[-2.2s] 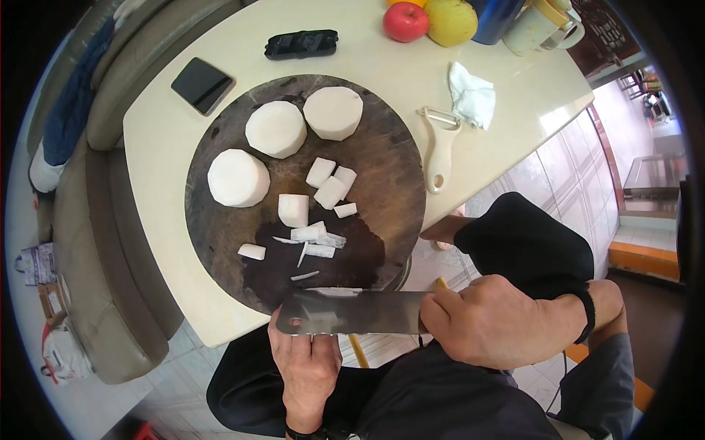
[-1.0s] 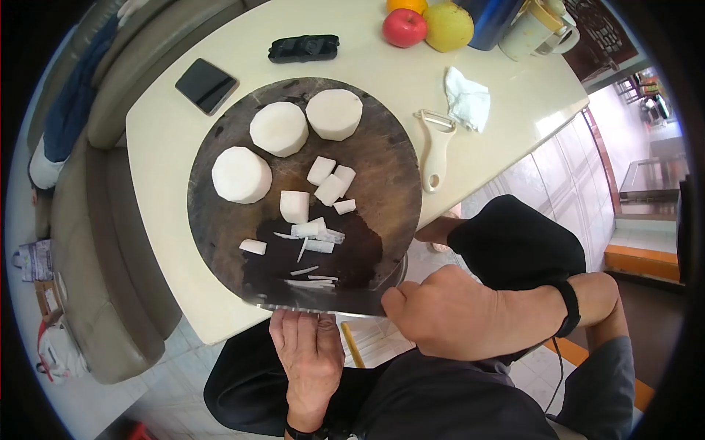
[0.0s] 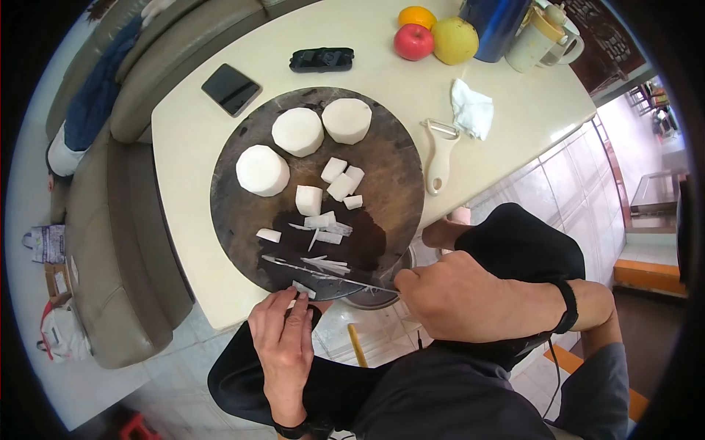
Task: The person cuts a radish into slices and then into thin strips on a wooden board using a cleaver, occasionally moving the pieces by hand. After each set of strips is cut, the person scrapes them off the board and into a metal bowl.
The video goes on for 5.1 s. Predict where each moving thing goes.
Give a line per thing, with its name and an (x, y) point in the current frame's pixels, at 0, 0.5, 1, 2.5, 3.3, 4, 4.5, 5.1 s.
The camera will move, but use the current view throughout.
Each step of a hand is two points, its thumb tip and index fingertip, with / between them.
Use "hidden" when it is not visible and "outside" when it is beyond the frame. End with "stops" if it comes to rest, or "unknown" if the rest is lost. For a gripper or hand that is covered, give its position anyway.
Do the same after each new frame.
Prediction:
steel cleaver with black handle: (339, 277) (347, 286) (351, 303) (336, 300) (333, 275) (372, 290) (408, 265) (383, 276)
left hand: (304, 315)/(302, 297) (325, 301)/(323, 292) (331, 309)/(331, 297) (329, 309)/(331, 303) (321, 302)/(310, 289) (305, 287)/(313, 261) (321, 307)/(322, 291) (313, 304)/(316, 292)
right hand: (423, 306)/(416, 290) (433, 313)/(426, 297) (434, 328)/(434, 310) (418, 324)/(415, 311) (407, 310)/(406, 299) (415, 329)/(419, 336) (448, 302)/(461, 300) (440, 310)/(448, 297)

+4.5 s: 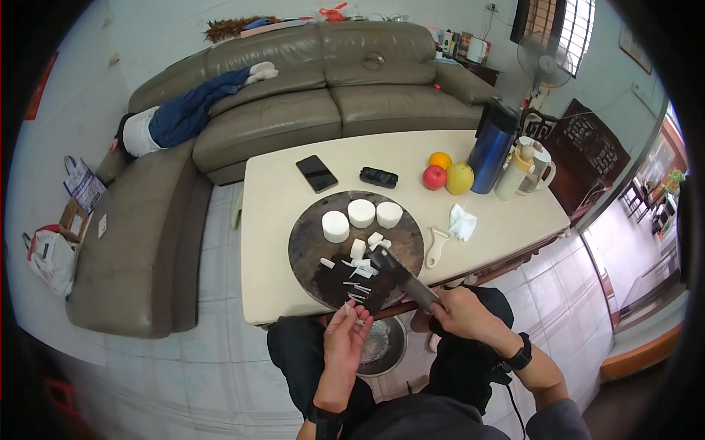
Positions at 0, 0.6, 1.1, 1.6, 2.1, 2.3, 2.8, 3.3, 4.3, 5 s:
steel cleaver with black handle: (410, 282) (394, 293) (383, 285) (381, 297) (388, 284) (379, 285) (386, 287) (383, 295) (379, 286) (391, 324)
first bunch of thin radish strips: (358, 291) (358, 291) (358, 291) (358, 291) (358, 291) (358, 291) (358, 291) (358, 291) (358, 291) (349, 325)
left hand: (349, 309)/(351, 302) (339, 315)/(341, 312) (336, 314)/(342, 311) stops
right hand: (431, 306)/(439, 310) (426, 319)/(431, 312) (422, 314)/(423, 306) (425, 327)/(425, 319) (423, 316)/(431, 305) (416, 316)/(423, 305) (416, 316)/(423, 301) (427, 327)/(426, 314) (414, 313)/(421, 302) (421, 345)/(429, 343)

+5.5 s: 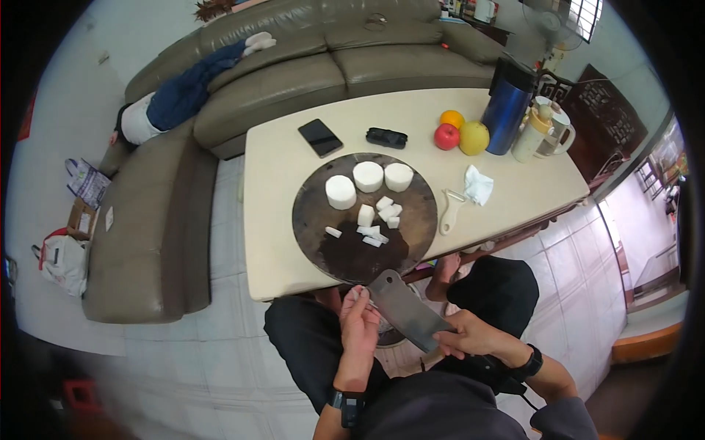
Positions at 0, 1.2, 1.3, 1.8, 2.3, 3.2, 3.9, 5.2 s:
steel cleaver with black handle: (412, 313) (473, 277) (475, 275) (463, 276) (429, 236) (383, 264) (367, 252) (365, 254)
thin radish slice, cut into strips: (371, 242) (371, 242) (371, 242) (371, 242) (370, 245) hidden (377, 271) (365, 269)
left hand: (361, 293)/(356, 287) (377, 308)/(380, 305) (381, 308)/(383, 304) (387, 258)/(385, 246) (376, 247)/(372, 240) (372, 282)/(369, 273) (366, 286)/(369, 272) (365, 286)/(368, 273)
right hand: (433, 338)/(444, 348) (495, 312)/(497, 323) (497, 311)/(497, 322) (491, 312)/(491, 322) (458, 266)/(463, 271) (438, 283)/(438, 270) (419, 277)/(421, 263) (414, 278)/(416, 268)

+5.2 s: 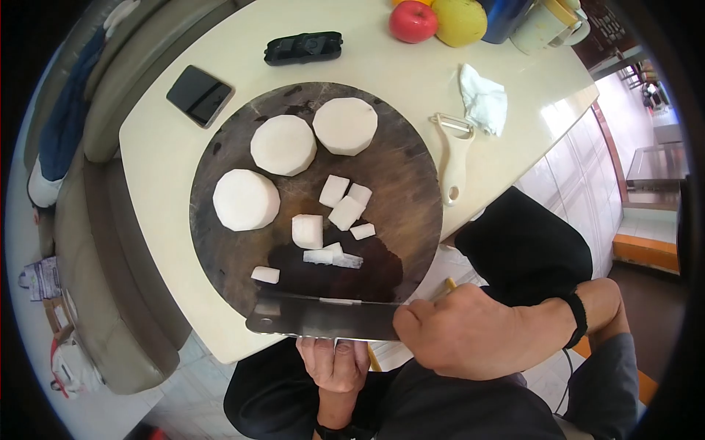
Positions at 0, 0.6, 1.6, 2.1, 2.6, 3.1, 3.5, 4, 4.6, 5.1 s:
steel cleaver with black handle: (333, 319) (339, 316) (381, 279) (365, 322) (361, 318) (350, 309) (354, 318) (354, 321) (345, 317) (337, 316)
thin radish slice, cut into strips: (339, 300) (342, 300) (350, 296) stops
thin white radish slice: (317, 256) (317, 256) (333, 279) (332, 292) hidden hidden hidden hidden hidden hidden
left hand: (349, 334)/(346, 319) (343, 332)/(341, 323) (328, 294)/(331, 284) (339, 339)/(341, 326) (336, 333)/(340, 322) (335, 330)/(344, 313) stops
right hand: (426, 342)/(425, 327) (429, 344)/(424, 326) (467, 319)/(469, 302) (455, 337)/(460, 320) (457, 335)/(461, 319) (447, 334)/(451, 315) (448, 335)/(451, 320) (450, 338)/(455, 326) (442, 340)/(446, 321) (434, 334)/(428, 317)

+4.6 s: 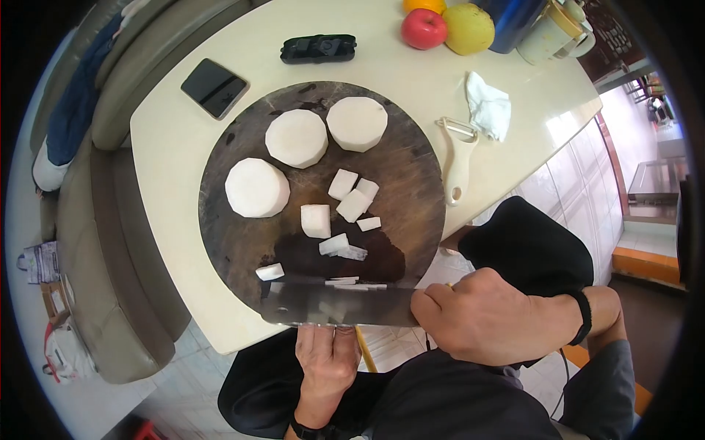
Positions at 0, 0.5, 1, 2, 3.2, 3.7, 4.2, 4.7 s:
steel cleaver with black handle: (348, 306) (340, 305) (354, 307) (341, 303) (451, 256) (481, 259) stops
thin radish slice, cut into strips: (352, 284) (352, 284) (352, 284) hidden (387, 318) hidden hidden hidden
left hand: (339, 323)/(345, 308) (339, 321)/(346, 307) (338, 321)/(346, 305) (303, 318)/(307, 293) (382, 337)/(400, 326) (397, 319)/(400, 313) (348, 323)/(337, 326) (351, 320)/(350, 324)
right hand: (443, 332)/(447, 313) (434, 327)/(429, 310) (444, 328)/(446, 312) (404, 344)/(429, 350) (487, 311)/(490, 322) (502, 311)/(506, 325) (501, 311)/(507, 322) (506, 308)/(510, 321)

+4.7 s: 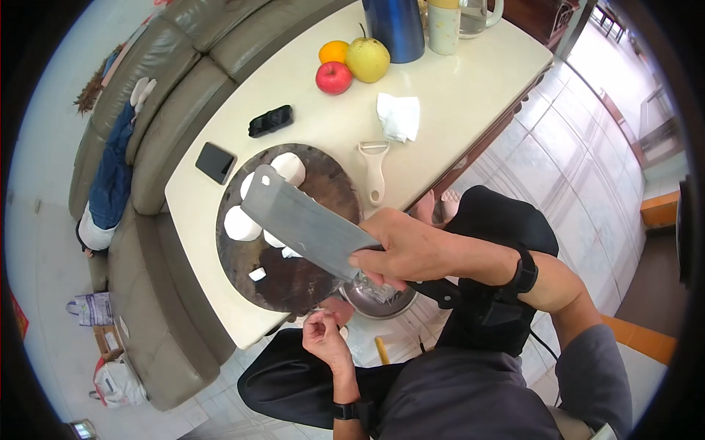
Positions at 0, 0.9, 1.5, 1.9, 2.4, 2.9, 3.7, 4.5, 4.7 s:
steel cleaver with black handle: (313, 228) (317, 223) (311, 234) (311, 246) (317, 249) (317, 260) (320, 250) (316, 263) (318, 266)
small stack of radish slices: hidden (289, 248) (304, 277) (305, 287) (304, 290) (305, 291) hidden (302, 286) (302, 286)
translucent radish slice: (303, 255) (303, 255) (303, 255) (303, 255) (303, 255) (303, 255) (306, 256) (307, 277) (308, 277)
left hand: (325, 310)/(324, 314) (295, 269)/(287, 256) (303, 289)/(302, 275) (314, 309)/(305, 290) (309, 308)/(303, 296) (313, 307)/(307, 301) (301, 270)/(298, 254) (299, 282)/(298, 273) (299, 282)/(297, 275)
right hand: (359, 262)/(383, 276) (367, 259)/(381, 258) (359, 270)/(373, 262) (363, 273)/(375, 264) (366, 273)/(381, 264) (367, 277)/(374, 268) (372, 270)/(383, 260) (367, 278)/(376, 268) (374, 280)/(372, 270)

